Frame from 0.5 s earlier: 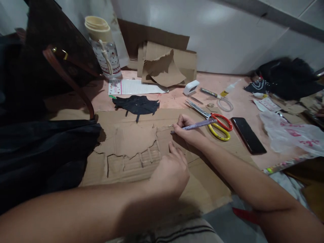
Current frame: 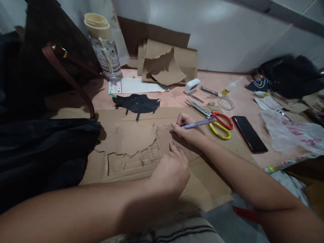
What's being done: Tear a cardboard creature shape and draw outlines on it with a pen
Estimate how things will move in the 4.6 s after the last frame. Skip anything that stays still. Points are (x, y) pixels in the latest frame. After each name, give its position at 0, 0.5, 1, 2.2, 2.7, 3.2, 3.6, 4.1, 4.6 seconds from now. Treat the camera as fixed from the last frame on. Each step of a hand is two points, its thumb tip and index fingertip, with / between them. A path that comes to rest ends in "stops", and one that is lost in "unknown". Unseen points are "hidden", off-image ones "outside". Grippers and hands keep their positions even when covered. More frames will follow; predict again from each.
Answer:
purple pen: (194, 125) (224, 111) (198, 123) (196, 126) (194, 127) (196, 126) (198, 125) (199, 123) (203, 121)
right hand: (171, 124)/(180, 127) (203, 99)/(204, 109) (174, 122)/(183, 125) (172, 126)/(180, 128) (172, 125)/(180, 128) (173, 124)/(181, 126) (176, 123)/(183, 125) (179, 123)/(186, 125) (183, 121)/(189, 123)

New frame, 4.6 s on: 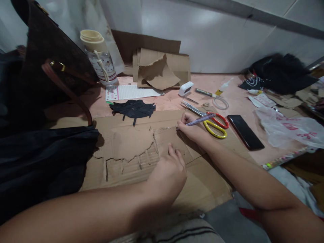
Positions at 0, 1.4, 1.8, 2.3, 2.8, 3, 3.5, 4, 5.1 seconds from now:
purple pen: (197, 122) (202, 121) (200, 122) (199, 123) (198, 123) (200, 122) (202, 120) (204, 132) (192, 132)
left hand: (174, 166)/(178, 151) (178, 166)/(177, 157) (177, 163)/(178, 155) (178, 164)/(178, 154) (178, 164)/(178, 154) (178, 164)/(178, 155) (182, 164)/(179, 153) (182, 166)/(183, 151) (180, 167)/(182, 151)
right hand: (179, 123)/(184, 125) (180, 120)/(187, 125) (178, 122)/(187, 127) (178, 124)/(186, 128) (179, 125)/(188, 128) (181, 125)/(189, 128) (184, 125)/(192, 129) (177, 129)/(180, 129) (170, 129)/(178, 133)

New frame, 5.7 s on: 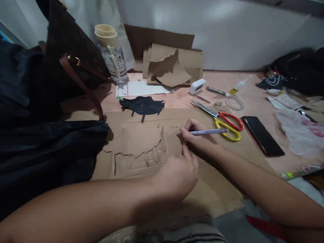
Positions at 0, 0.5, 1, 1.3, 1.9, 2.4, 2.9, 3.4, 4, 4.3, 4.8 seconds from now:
purple pen: (204, 132) (203, 132) (203, 133) (203, 133) (202, 137) (234, 139) (203, 137) (203, 137) (203, 140) (201, 141) (215, 130)
left hand: (189, 167)/(191, 151) (188, 167)/(190, 151) (187, 167)/(191, 150) (187, 167)/(191, 150) (187, 168)/(190, 150) (182, 171)/(191, 153) (186, 169)/(191, 152) (187, 168)/(191, 152) (189, 167)/(190, 153) (189, 169)/(189, 156) (186, 168)/(191, 152)
right hand: (179, 129)/(187, 133) (179, 128)/(187, 132) (179, 132)/(186, 134) (180, 130)/(187, 134) (178, 135)/(186, 137) (201, 127)/(203, 129) (181, 132)/(188, 136) (180, 133)/(188, 137) (178, 135)/(186, 140) (176, 136)/(184, 141) (193, 121)/(195, 130)

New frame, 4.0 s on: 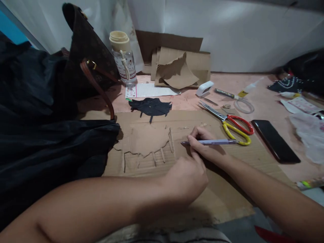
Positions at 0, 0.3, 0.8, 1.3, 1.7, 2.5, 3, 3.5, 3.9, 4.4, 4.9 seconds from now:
purple pen: (211, 142) (209, 143) (224, 133) (226, 132) (218, 130) (215, 138) (213, 136) (211, 137) (213, 135) (218, 132) (223, 130)
left hand: (196, 169)/(197, 156) (196, 171)/(196, 158) (193, 170)/(198, 155) (190, 170)/(196, 156) (192, 169)/(196, 155) (192, 173)/(198, 154) stops
right hand: (185, 137)/(193, 142) (183, 138)/(191, 143) (202, 123)/(203, 132) (197, 127)/(206, 128) (194, 126)/(204, 131) (188, 133)/(197, 136) (188, 132)/(197, 137) (186, 134)/(196, 138) (189, 133)/(197, 137) (194, 132)/(203, 136) (199, 131)/(208, 134)

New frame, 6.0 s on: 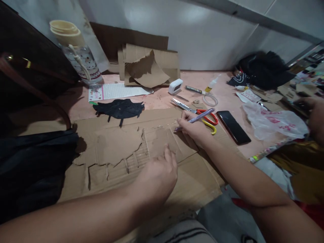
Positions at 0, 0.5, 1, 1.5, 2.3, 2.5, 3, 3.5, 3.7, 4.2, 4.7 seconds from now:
purple pen: (195, 119) (185, 129) (182, 127) (184, 127) (184, 125) (182, 126) (181, 128) (185, 125) (186, 124) (186, 125) (197, 122)
right hand: (176, 119)/(184, 123) (163, 128)/(170, 129) (162, 123)/(171, 127) (161, 125)/(170, 127) (163, 122)/(172, 125) (160, 126)/(169, 128) (160, 127)/(169, 129) (166, 125)/(174, 128) (167, 126)/(175, 129) (168, 126)/(177, 129) (172, 120)/(182, 124)

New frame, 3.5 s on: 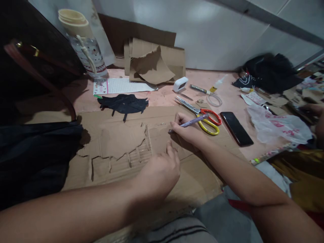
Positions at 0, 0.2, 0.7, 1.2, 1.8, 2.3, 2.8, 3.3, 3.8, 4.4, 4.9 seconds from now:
purple pen: (189, 123) (191, 122) (191, 123) (202, 121) (194, 124) (194, 123) (211, 111) (167, 118) stops
small cardboard scrap: (200, 101) (200, 101) (200, 101) (200, 101) (200, 101) (200, 101) (200, 101) (200, 101) (201, 100) (180, 127) (176, 137)
left hand: (168, 168)/(174, 149) (168, 167)/(175, 149) (168, 167)/(175, 150) (169, 165)/(173, 149) (170, 162)/(173, 150) (169, 163)/(173, 150) (167, 165)/(174, 151) (170, 160)/(172, 147) (170, 167)/(173, 151) (172, 169)/(180, 152) (172, 170)/(176, 158)
right hand: (170, 123)/(178, 126) (171, 124)/(179, 127) (171, 123)/(181, 127) (177, 117)/(187, 122) (172, 125)/(181, 128) (173, 121)/(182, 125) (195, 105)/(193, 102) (184, 110)/(180, 107) (196, 100)/(199, 95) (183, 128)/(177, 125) (179, 139)/(174, 139)

